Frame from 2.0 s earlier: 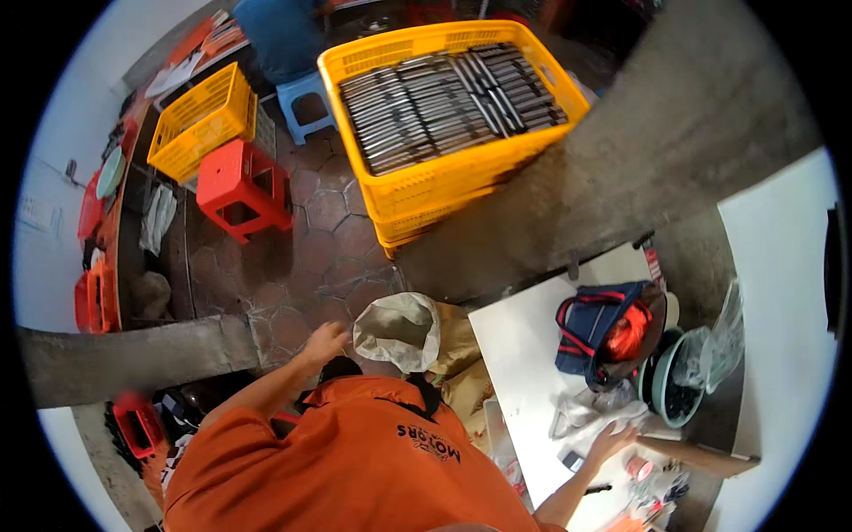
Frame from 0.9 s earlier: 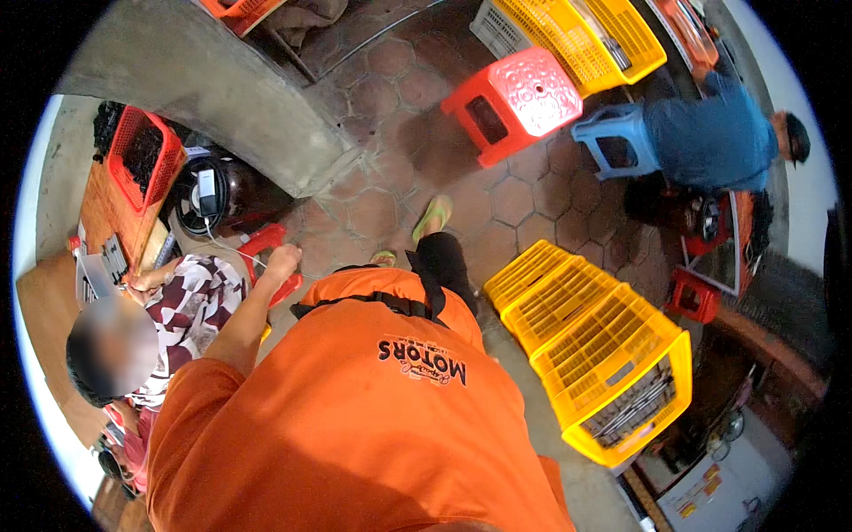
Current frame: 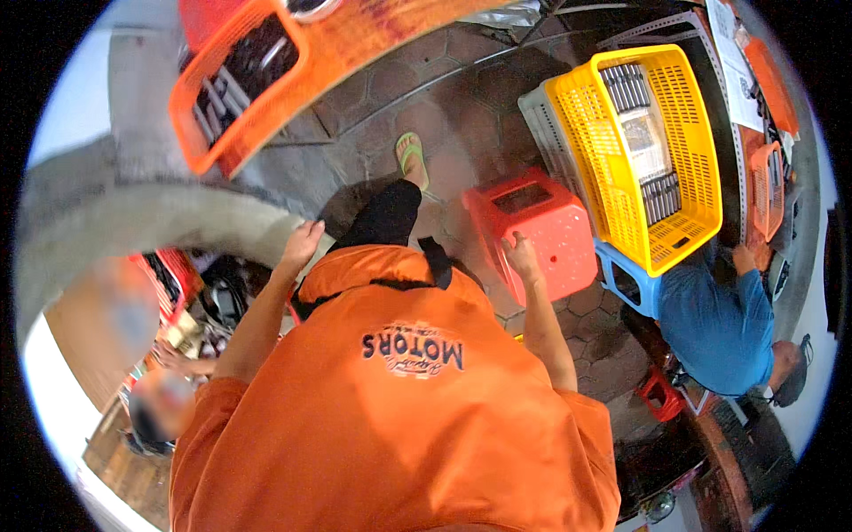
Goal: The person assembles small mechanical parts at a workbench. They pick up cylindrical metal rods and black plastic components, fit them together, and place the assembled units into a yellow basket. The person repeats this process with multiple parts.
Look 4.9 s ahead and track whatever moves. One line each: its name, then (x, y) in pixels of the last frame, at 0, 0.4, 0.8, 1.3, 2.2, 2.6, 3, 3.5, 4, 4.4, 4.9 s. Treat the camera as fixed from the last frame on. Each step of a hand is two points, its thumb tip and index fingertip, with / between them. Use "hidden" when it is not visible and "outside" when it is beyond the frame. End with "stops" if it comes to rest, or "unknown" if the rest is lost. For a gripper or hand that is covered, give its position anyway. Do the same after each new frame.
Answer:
red plastic stool: (532, 237) (534, 226) (526, 229) (521, 210) hidden hidden hidden (462, 150) (435, 141) (429, 132) (421, 120)
left hand: (326, 222)/(320, 221) (326, 127)/(324, 127) (333, 118)/(329, 125) (340, 119)/(332, 127) (343, 141)/(342, 144) (347, 135)/(345, 140) (335, 192)/(336, 194) (391, 220)/(396, 224) (388, 216)/(394, 219) (391, 210)/(398, 214) (376, 194)/(384, 196)
right hand: (503, 240)/(517, 231) (520, 189)/(523, 191) (507, 228)/(526, 221) (466, 193)/(474, 191) (529, 162)/(536, 163) (539, 137)/(543, 140) (538, 143)/(542, 147) (547, 110)/(548, 116) (423, 109)/(425, 108) (493, 149)/(496, 146) (431, 118)/(443, 120)

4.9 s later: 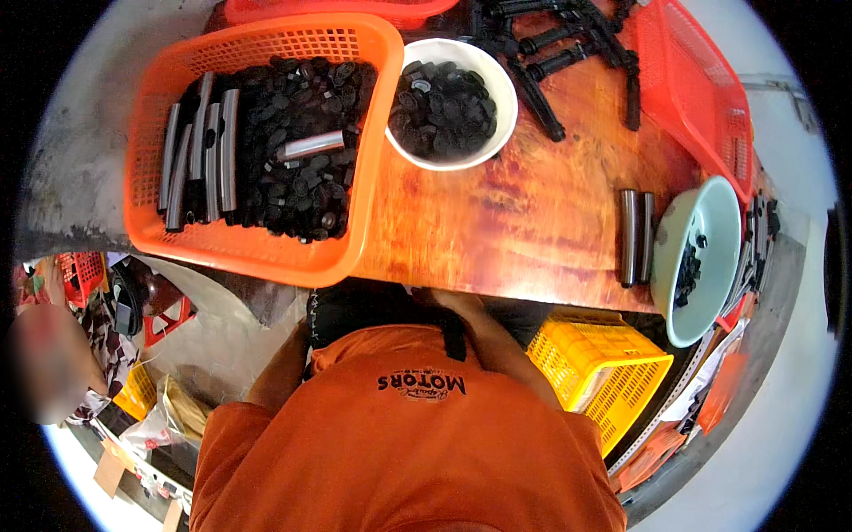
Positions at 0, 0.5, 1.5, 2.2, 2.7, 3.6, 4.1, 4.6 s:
red plastic stool: (414, 283) (417, 278) hidden hidden hidden (438, 276) stops
pile of black plastic rods: (559, 37) (559, 37) (533, 21) (525, 48) (513, 53) (574, 89) stops
left hand: (320, 299)/(326, 302) (299, 294)/(298, 288) (455, 296)/(435, 294) (459, 286)/(442, 286) (453, 291)/(437, 292) (388, 324)/(372, 328) (231, 229)/(249, 208) (228, 229)/(242, 213)
right hand: (425, 299)/(433, 299) (436, 319)/(443, 307) outside (573, 9)/(580, 13) outside (527, 317)/(556, 282) (600, 293)/(572, 283) (580, 285)/(563, 277)

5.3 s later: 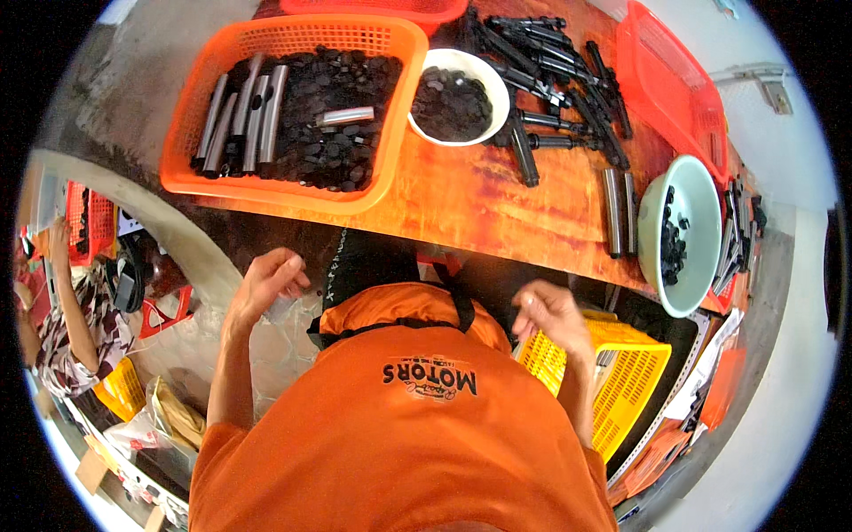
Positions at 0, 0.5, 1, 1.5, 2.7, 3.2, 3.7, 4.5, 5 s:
silver metal tube: (612, 213) (612, 213) (612, 213) (583, 206) (585, 345) (610, 346) (609, 345) hidden hidden
black plastic insert rod: (523, 149) (526, 142) (532, 158) (507, 169) (474, 143) (479, 148) (469, 144) (485, 156) (500, 174)
left hand: (298, 258)/(301, 269) (458, 300)/(449, 286) (523, 198)/(519, 183) (497, 186)/(498, 161) (460, 159)/(469, 131) (465, 163)/(480, 132) (458, 164)/(464, 130) (471, 178)/(480, 142) (494, 186)/(495, 166)
right hand: (524, 293)/(519, 306) (527, 167)/(546, 147) (543, 194)/(560, 176) (586, 236)/(596, 227) (576, 360)/(585, 356) (604, 358)/(612, 353) (606, 358)/(613, 349) (625, 363)/(630, 359) (587, 299)/(594, 285)

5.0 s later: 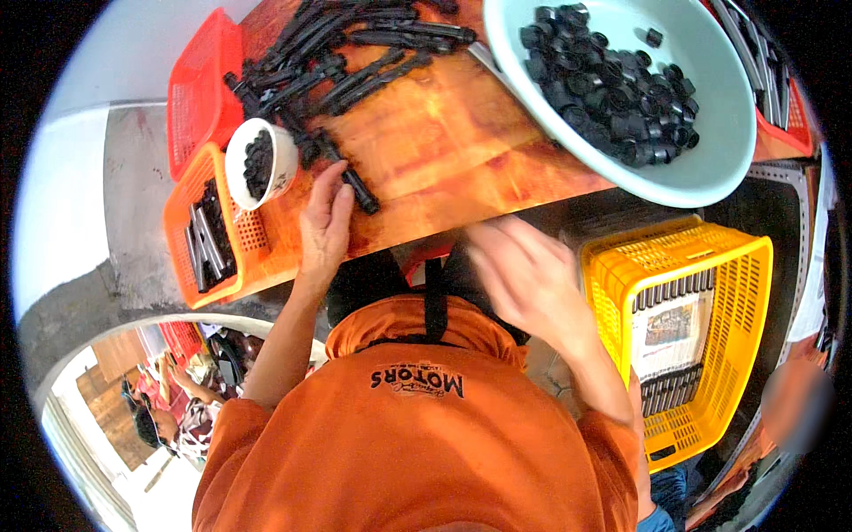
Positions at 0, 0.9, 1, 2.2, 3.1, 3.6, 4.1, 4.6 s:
silver metal tube: (487, 61) (494, 196) (505, 209) (613, 289) (615, 296) hidden hidden hidden
black plastic insert rod: (347, 174) (353, 186) (353, 187) (327, 183) (332, 179) (336, 183) (329, 180) (328, 181)
left hand: (348, 189)/(345, 168) (352, 197)/(351, 174) (351, 196)/(348, 171) (323, 184)/(322, 167) (329, 185)/(327, 161) (335, 185)/(331, 161) (327, 183)/(322, 159) (326, 183)/(323, 160)
right hand: (486, 257)/(485, 233) (524, 233)/(535, 228) (526, 247)/(540, 242) (602, 304)/(605, 296) (606, 300)/(616, 306) (612, 305)/(626, 293) (620, 294)/(642, 282) (638, 284)/(657, 280)

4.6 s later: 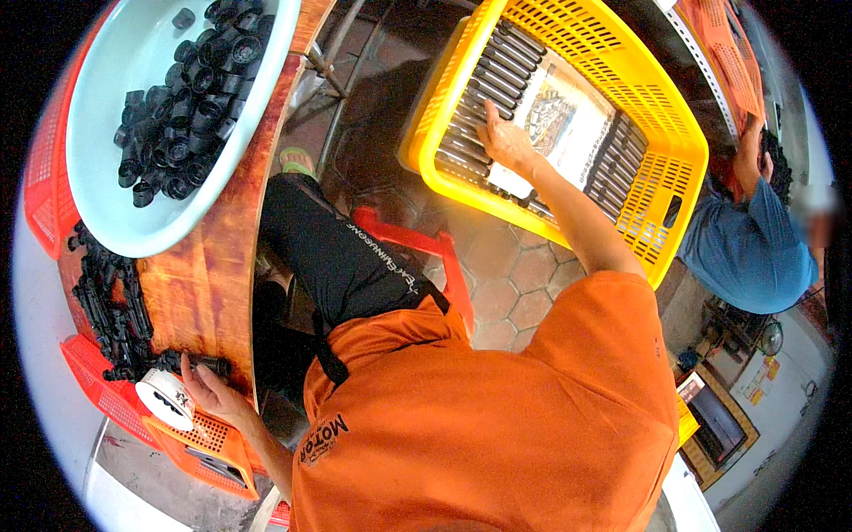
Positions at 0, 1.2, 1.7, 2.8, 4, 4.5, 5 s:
silver metal tube: hidden hidden hidden (201, 472) (198, 436) (203, 497) (181, 403)
black plastic insert rod: (198, 363) (199, 365) (200, 367) (211, 353) (182, 324) (190, 329) (195, 354)
left hand: (197, 367)/(184, 355) (198, 369)/(184, 357) (198, 370)/(185, 357) (224, 356)/(193, 356) (205, 434)/(198, 440) (190, 490)/(182, 473) (148, 411)/(156, 385)
right hand: (478, 128)/(492, 103) (494, 74)/(505, 69) (510, 68)/(517, 50) outside (197, 332)/(183, 313) (203, 347)/(198, 324) (207, 376)/(211, 355)

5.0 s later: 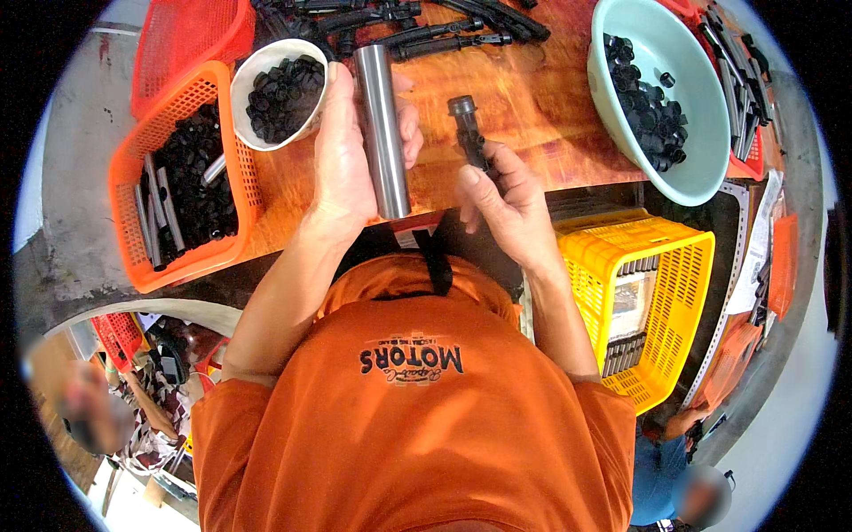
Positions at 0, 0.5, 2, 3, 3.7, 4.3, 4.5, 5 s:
silver metal tube: (382, 130) (388, 140) (358, 158) (351, 180) (344, 171) (318, 139) (331, 150) (339, 157)
black plastic insert rod: (473, 146) (442, 155) (411, 173) (399, 182) (394, 182) (409, 209) (392, 219) (385, 217)
left hand: (334, 69)/(405, 87) (405, 94)/(406, 93) (401, 139)/(384, 124) (389, 156)/(395, 128) (390, 160)/(392, 138) (259, 73)/(318, 83) (276, 76)/(324, 95) (271, 74)/(321, 100)
right hand: (465, 170)/(457, 162) (441, 183)/(435, 163) (422, 186)/(407, 203) (411, 198)/(391, 206) (406, 195)/(393, 218) (421, 218)/(415, 240) (408, 232)/(410, 251) (394, 223)/(399, 250)

